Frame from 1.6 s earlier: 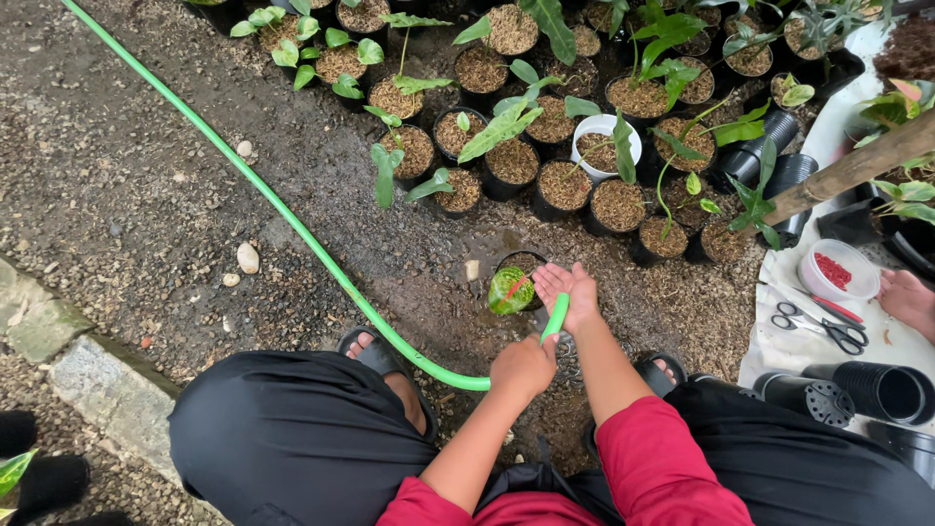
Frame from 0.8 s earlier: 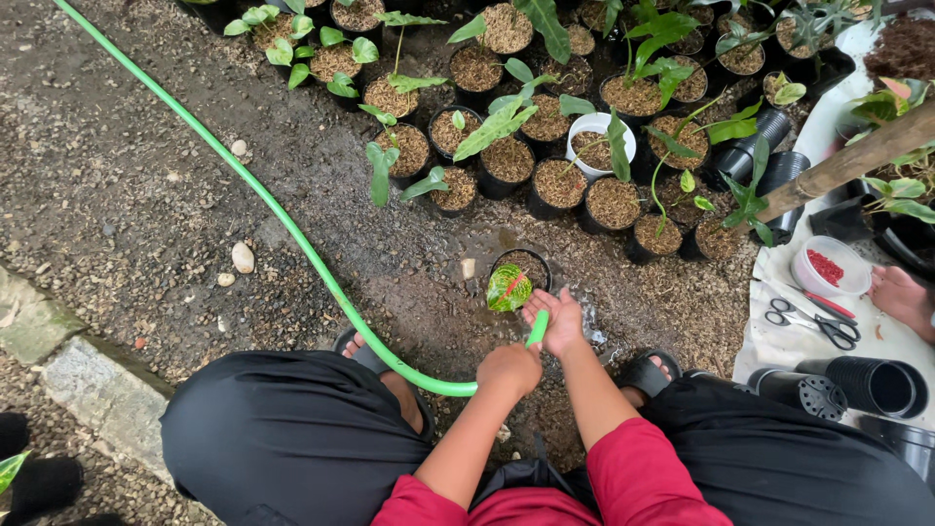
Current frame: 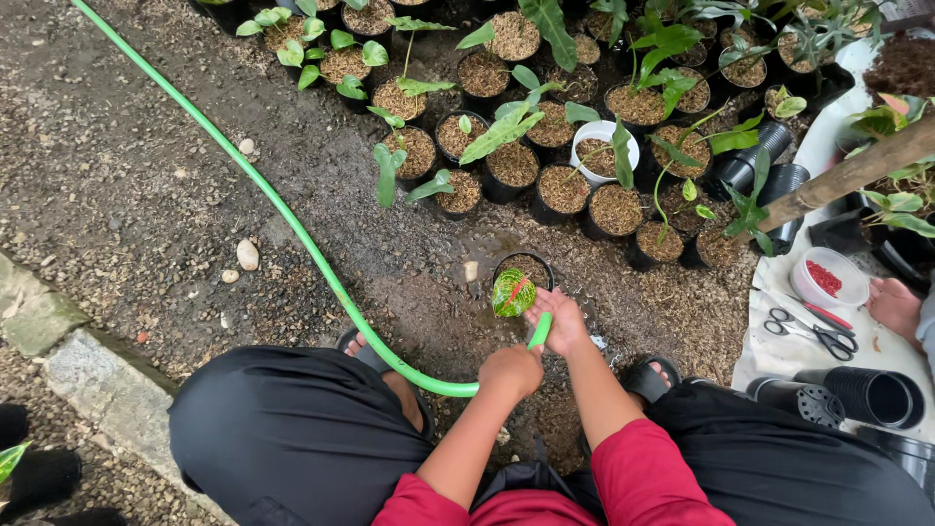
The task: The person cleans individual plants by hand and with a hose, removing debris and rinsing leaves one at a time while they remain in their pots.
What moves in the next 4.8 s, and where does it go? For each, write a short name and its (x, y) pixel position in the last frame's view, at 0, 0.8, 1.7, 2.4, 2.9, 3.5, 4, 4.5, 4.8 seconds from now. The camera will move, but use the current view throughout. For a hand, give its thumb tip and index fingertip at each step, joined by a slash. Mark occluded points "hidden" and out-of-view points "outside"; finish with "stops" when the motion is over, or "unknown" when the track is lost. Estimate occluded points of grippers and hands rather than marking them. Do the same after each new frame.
left hand: (538, 345)/(520, 362) (537, 334)/(524, 351) (524, 285)/(526, 292) (498, 297)/(500, 297) (515, 301)/(521, 301) (508, 303)/(508, 301) (504, 297)/(504, 297) (504, 301)/(503, 301) (504, 305)/(503, 304)
right hand: (555, 289)/(536, 289) (579, 244)/(552, 254) (523, 324)/(520, 308) (527, 331)/(527, 312) (517, 344)/(516, 327) (538, 329)/(537, 315) (556, 327)/(556, 314) stops

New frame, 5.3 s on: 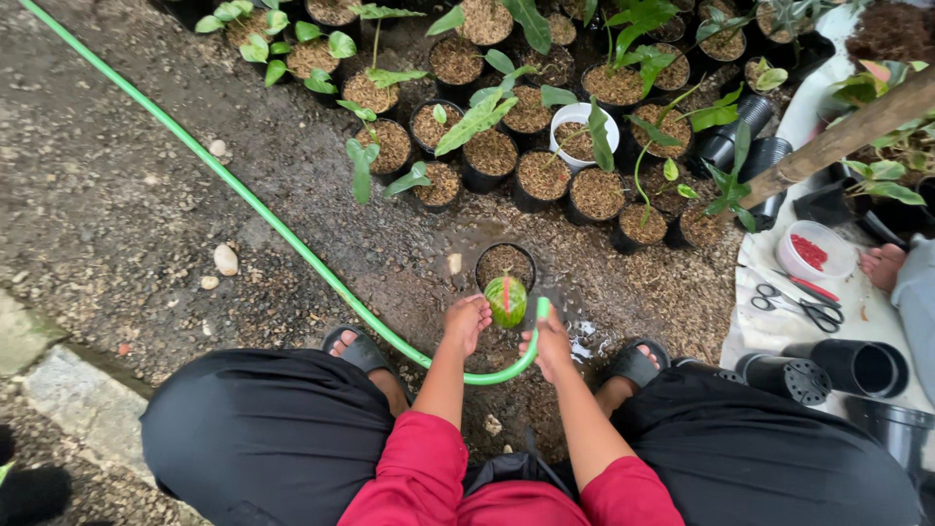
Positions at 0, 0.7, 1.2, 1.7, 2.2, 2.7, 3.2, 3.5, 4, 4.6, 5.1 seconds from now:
green garden hose: (301, 247) (299, 246) (12, 133) stops
potted plant with red-veined leaf: (505, 278) (505, 278) (507, 273) (415, 215) (19, 229) outside outside outside outside outside outside
left hand: (486, 299)/(483, 297) (456, 299)/(456, 292) (491, 283)/(483, 274) (403, 239)/(400, 223) (79, 265)/(67, 259) outside outside outside outside outside outside
right hand: (542, 318)/(549, 308) (540, 293)/(543, 288) (540, 266)/(544, 263) (457, 204)/(458, 197) (93, 184)/(86, 181) outside outside outside outside (25, 286)/(37, 287) (228, 92)/(246, 116)

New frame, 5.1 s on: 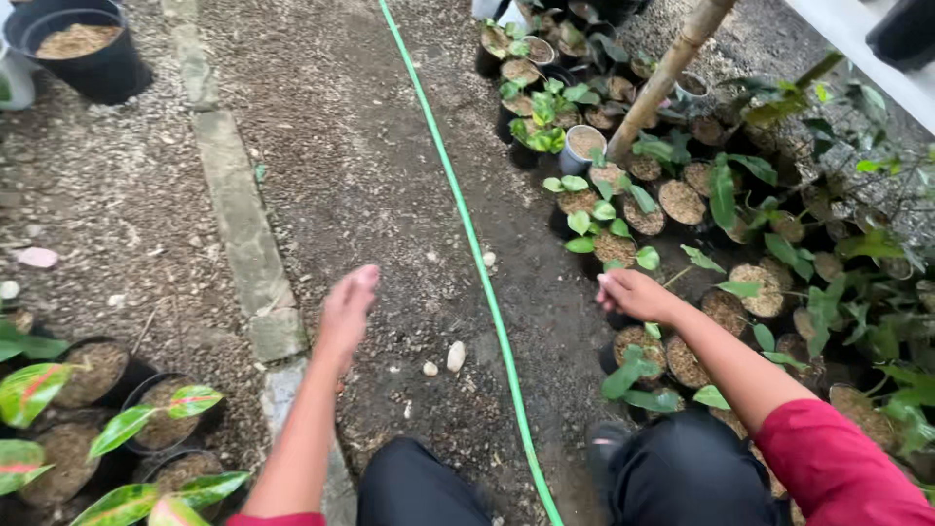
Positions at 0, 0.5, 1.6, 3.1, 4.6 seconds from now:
green garden hose: (479, 263) (479, 263) (479, 263) (479, 263) (521, 388)
potted plant with gray-green leaf: (643, 213) (643, 213) (643, 221) (705, 509) (697, 519)
left hand: (368, 275)/(374, 264) (569, 276)/(572, 270) (638, 218)/(627, 215) (679, 494)/(677, 487) outside
right hand: (601, 278)/(599, 299) (673, 281)/(663, 288) (655, 236)/(657, 232) outside outside

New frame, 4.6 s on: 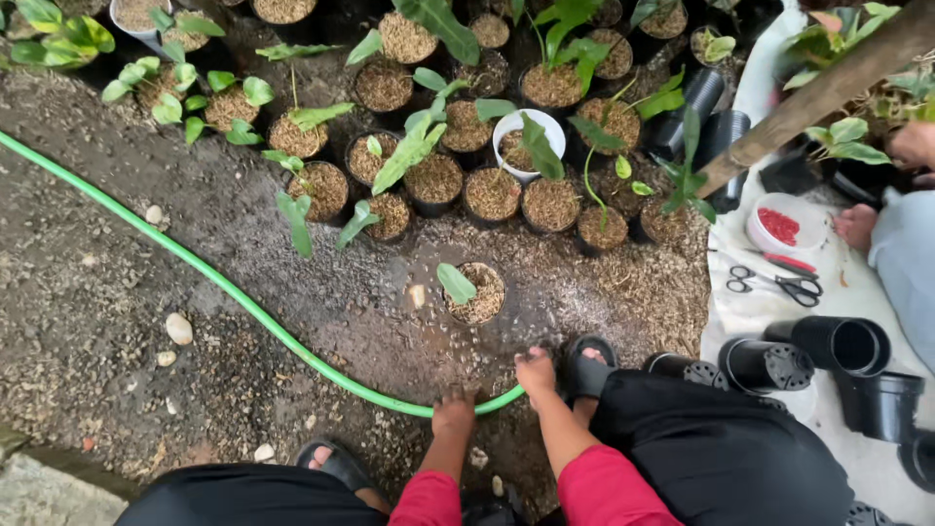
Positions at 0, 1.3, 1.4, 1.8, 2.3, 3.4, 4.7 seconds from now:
green garden hose: (256, 310) (228, 353) (229, 354) (226, 358) (246, 358) (241, 349) (216, 332)
left hand: (467, 402)/(472, 389) (465, 409)/(446, 409) (465, 410)/(446, 411) (459, 413)/(441, 412) (464, 398)/(446, 399) (465, 385)/(448, 387) (414, 411)/(417, 412)
right hand: (518, 354)/(529, 350) (485, 327)/(489, 296) (485, 330)/(486, 299) (481, 332)/(477, 305) (503, 310)/(505, 280) (497, 296)/(495, 260) (451, 335)/(451, 315)

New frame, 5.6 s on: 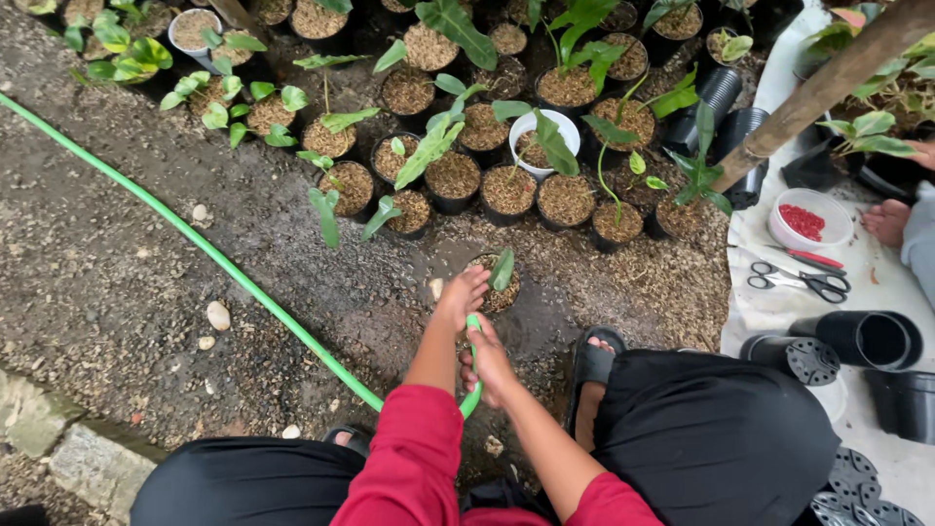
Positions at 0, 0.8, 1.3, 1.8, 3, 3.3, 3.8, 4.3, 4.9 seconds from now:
green garden hose: (251, 288) (255, 282) (258, 290) (259, 302) (255, 283) (260, 288) (245, 281) (250, 286) (267, 306)
left hand: (475, 269)/(480, 264) (444, 286)/(458, 281) (452, 301)/(466, 297) (470, 305)/(482, 300) (467, 284)/(482, 297) (464, 292)/(469, 288) (487, 294)/(476, 277) (484, 285)/(480, 278) (515, 380)/(507, 384)
right hand: (471, 327)/(471, 313) (469, 322)/(471, 309) (484, 326)/(487, 314) (494, 340)/(496, 322) (478, 322)/(476, 304) (487, 317)/(489, 299) (486, 316)/(492, 300) (491, 325)/(498, 311) (535, 317)/(530, 304)

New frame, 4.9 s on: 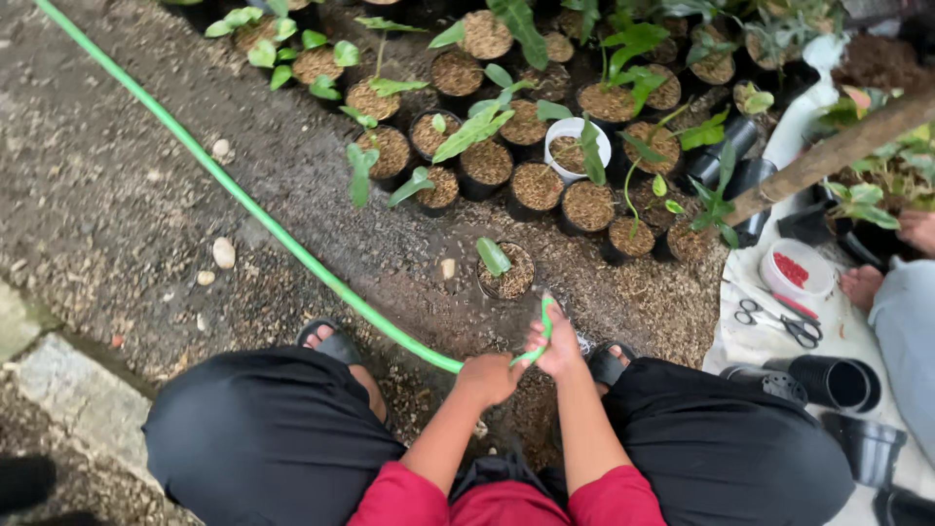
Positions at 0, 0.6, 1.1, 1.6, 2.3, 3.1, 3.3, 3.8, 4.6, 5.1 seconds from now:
green garden hose: (292, 244) (260, 241) (268, 255) (271, 255) (285, 255) (291, 280) (297, 277) (292, 277) (297, 282) (286, 286)
left hand: (523, 360)/(509, 366) (495, 336)/(476, 355) (488, 316)/(470, 336) (497, 318)/(478, 335) (515, 344)/(499, 358) (501, 352)/(478, 367) (502, 352)/(479, 366) (500, 357)/(476, 373) (500, 351)/(482, 371) (485, 337)/(469, 351)
right hand: (546, 308)/(542, 296) (546, 251)/(517, 251) (527, 237)/(494, 259) (517, 241)/(494, 262) (558, 272)/(530, 267) (558, 274)/(526, 269) (557, 276)/(524, 273) (545, 291)/(514, 283) (560, 293)/(530, 285) (532, 260)/(486, 260)

